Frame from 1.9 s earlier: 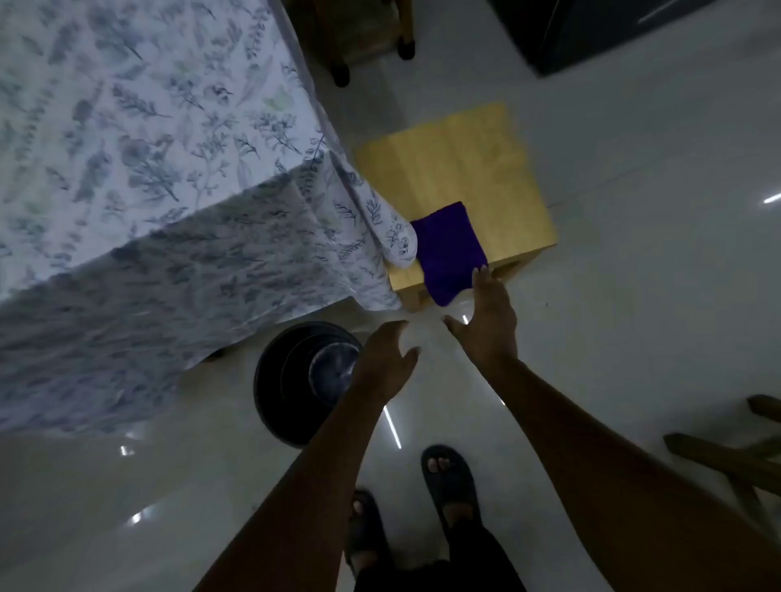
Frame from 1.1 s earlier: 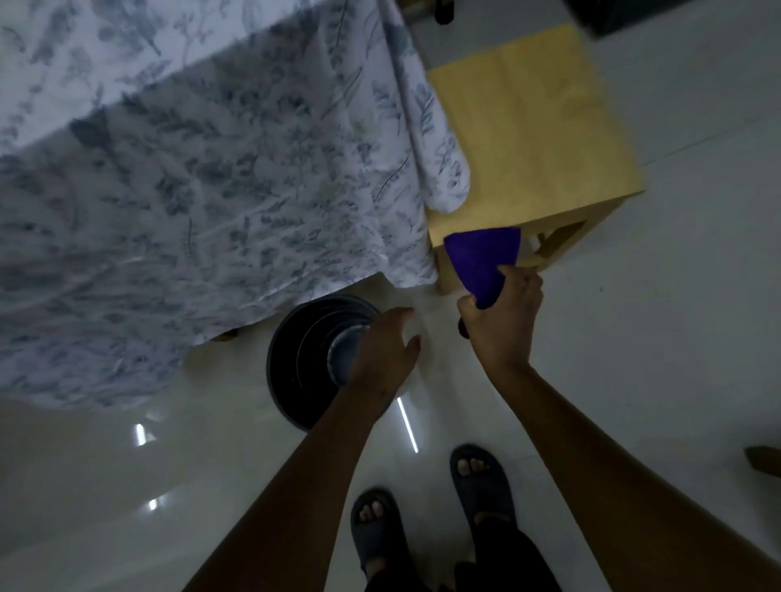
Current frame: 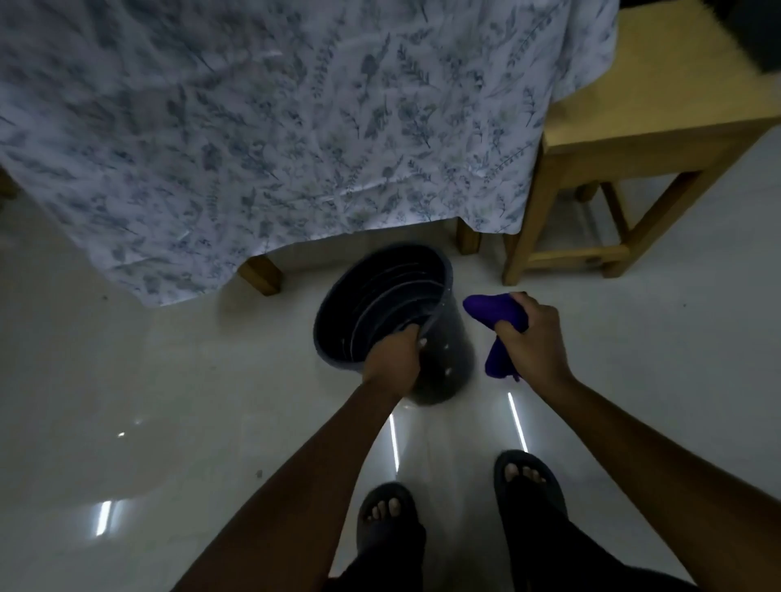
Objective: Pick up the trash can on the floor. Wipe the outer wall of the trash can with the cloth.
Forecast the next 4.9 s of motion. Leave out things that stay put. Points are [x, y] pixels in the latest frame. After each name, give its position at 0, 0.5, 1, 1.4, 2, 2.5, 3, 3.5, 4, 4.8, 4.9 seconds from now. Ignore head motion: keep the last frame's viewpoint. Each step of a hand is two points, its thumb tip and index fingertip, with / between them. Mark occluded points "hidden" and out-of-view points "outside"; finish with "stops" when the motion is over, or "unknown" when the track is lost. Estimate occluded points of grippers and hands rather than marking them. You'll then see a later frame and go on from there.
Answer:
purple cloth: [500, 323] [453, 336] [429, 350] [435, 362] [435, 354] [447, 359] [444, 358] [445, 350] [441, 347] [439, 351] [445, 355]
black plastic trash can: [393, 321] [419, 378] [419, 382] [419, 379] [418, 381] [417, 384] [418, 386] [417, 372] [420, 375] stops
left hand: [417, 341]/[416, 339] [382, 337]/[389, 343] [376, 340]/[372, 346] [376, 334]/[373, 341] [375, 333]/[372, 341] [374, 336]/[371, 342] [375, 333]/[371, 342] [375, 342]/[374, 348] [378, 325]/[376, 339] [375, 329]/[374, 342] [373, 331]/[372, 344]
right hand: [496, 322]/[508, 293] [457, 325]/[457, 308] [421, 365]/[426, 332] [415, 382]/[413, 351] [425, 337]/[430, 316] [436, 320]/[436, 315] [435, 326]/[437, 318] [434, 323]/[437, 308] [429, 350]/[433, 327] [434, 326]/[436, 316] [429, 358]/[432, 336]

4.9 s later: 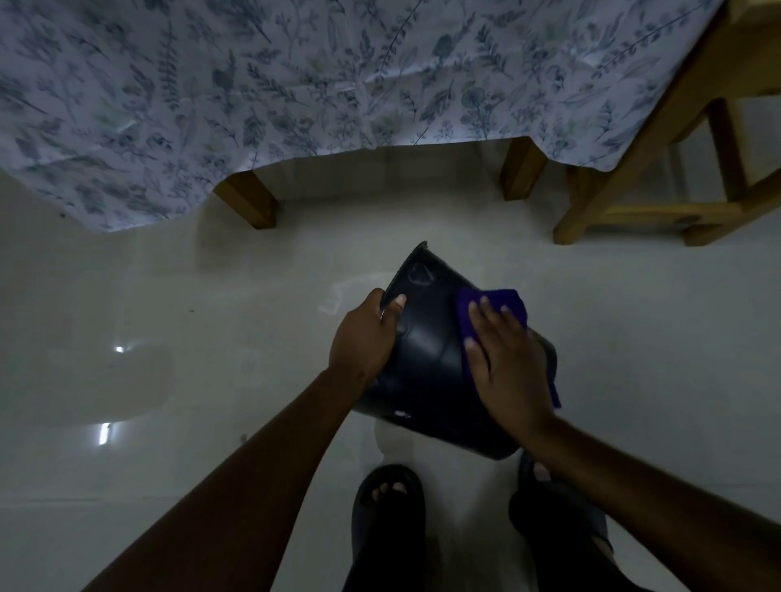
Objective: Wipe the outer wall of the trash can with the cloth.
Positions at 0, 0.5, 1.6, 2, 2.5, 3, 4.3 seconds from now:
purple cloth: [495, 336] [495, 331] [479, 330] [461, 324] [482, 319] [485, 321] [474, 316]
black plastic trash can: [449, 359] [446, 361] [444, 355] [444, 356] [450, 337] stops
left hand: [400, 295]/[395, 310] [405, 273]/[397, 291] [401, 284]/[396, 287] [397, 283]/[394, 286] [403, 285]/[400, 284] [398, 278]/[398, 274] [396, 314]/[392, 313]
right hand: [472, 337]/[476, 306] [472, 332]/[471, 302] [456, 310]/[470, 276] [437, 324]/[446, 285] [471, 295]/[474, 268] [462, 313]/[468, 281] [460, 281]/[461, 259]

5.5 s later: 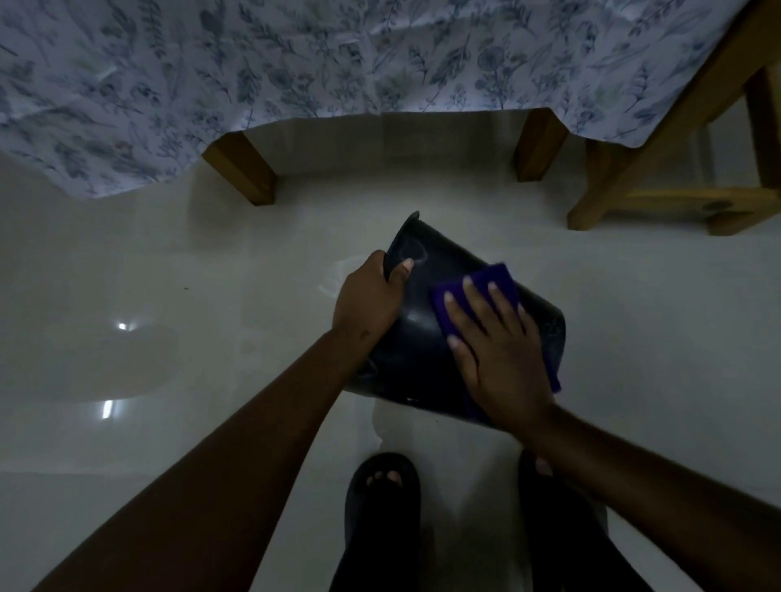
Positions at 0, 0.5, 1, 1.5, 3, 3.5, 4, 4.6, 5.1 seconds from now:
purple cloth: [482, 323] [484, 307] [500, 289] [498, 311] [468, 323] [468, 307] [476, 307] [490, 304] [487, 307]
black plastic trash can: [448, 330] [447, 329] [465, 309] [451, 331] [446, 335] [442, 340] [444, 335] stops
left hand: [408, 255]/[397, 270] [407, 255]/[395, 268] [401, 263]/[397, 276] [402, 250]/[394, 274] [403, 244]/[392, 265] [403, 248]/[394, 270] [404, 280]/[401, 275] [411, 255]/[397, 265] [403, 277]/[393, 270]
right hand: [460, 323]/[460, 283] [470, 283]/[476, 254] [489, 271]/[495, 241] [479, 303]/[486, 267] [448, 320]/[454, 281] [455, 278]/[460, 250] [470, 277]/[472, 254] [462, 304]/[472, 270] [470, 294]/[475, 261]

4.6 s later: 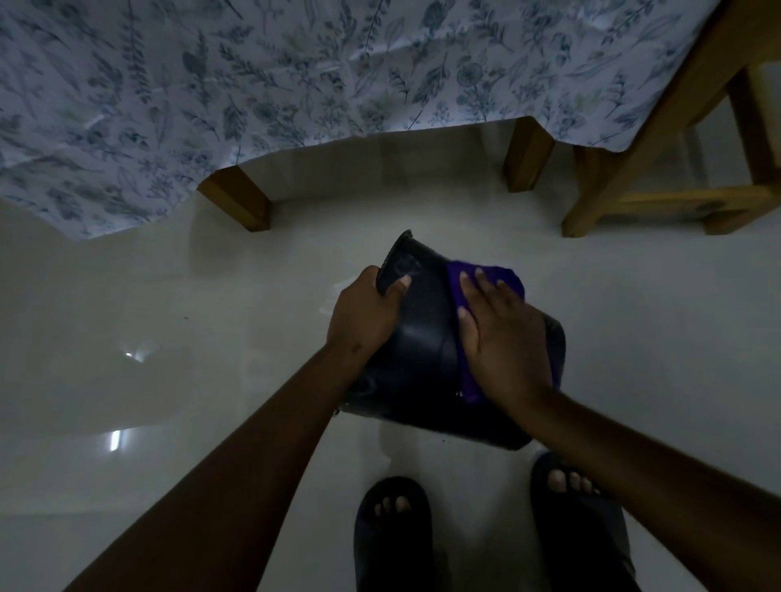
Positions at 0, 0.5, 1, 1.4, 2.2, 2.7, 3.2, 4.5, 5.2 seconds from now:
purple cloth: [487, 320] [484, 322] [488, 314] [483, 305] [500, 317] [480, 304] [477, 304] [496, 322] [482, 339]
black plastic trash can: [444, 349] [446, 349] [448, 341] [451, 332] [449, 327] [454, 319] [452, 334] [444, 350] [441, 363]
left hand: [404, 275]/[391, 285] [397, 298]/[387, 291] [404, 267]/[392, 267] [400, 294]/[395, 290] [401, 270]/[399, 271] [400, 259]/[399, 272] [404, 266]/[403, 271] [388, 277]/[391, 290] [383, 293]/[386, 305]
right hand: [458, 321]/[467, 286] [467, 310]/[470, 277] [466, 322]/[469, 283] [464, 277]/[468, 250] [472, 323]/[474, 280] [461, 293]/[462, 257] [461, 286]/[466, 255] [467, 320]/[478, 288] [454, 348]/[460, 296]

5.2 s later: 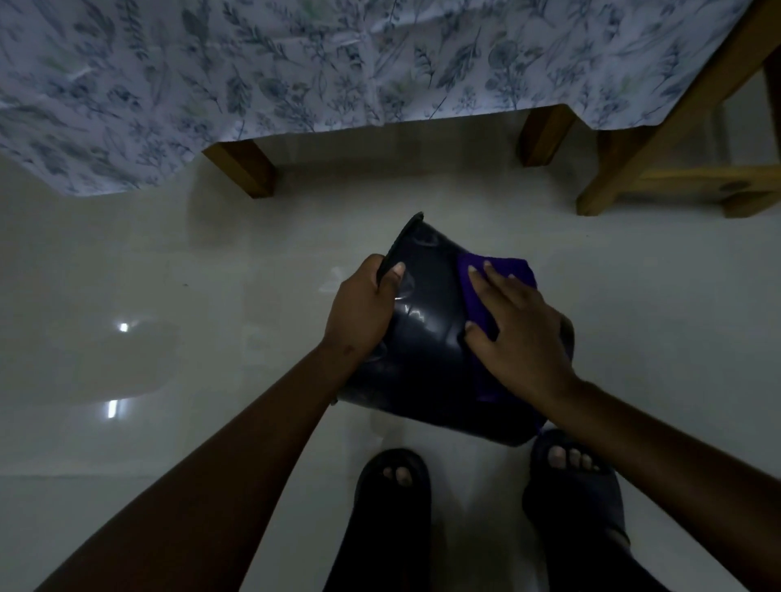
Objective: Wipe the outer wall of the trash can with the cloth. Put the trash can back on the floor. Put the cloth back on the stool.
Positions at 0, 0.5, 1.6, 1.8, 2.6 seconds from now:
purple cloth: [495, 312] [539, 302] [668, 302] outside outside
black plastic trash can: [449, 337] [409, 292] [428, 259] stops
left hand: [395, 262]/[397, 275] [427, 267]/[422, 255] [553, 308]/[539, 288] [654, 204]/[648, 162] outside
right hand: [466, 321]/[474, 268] [553, 270]/[529, 257] [693, 260]/[709, 191] outside outside

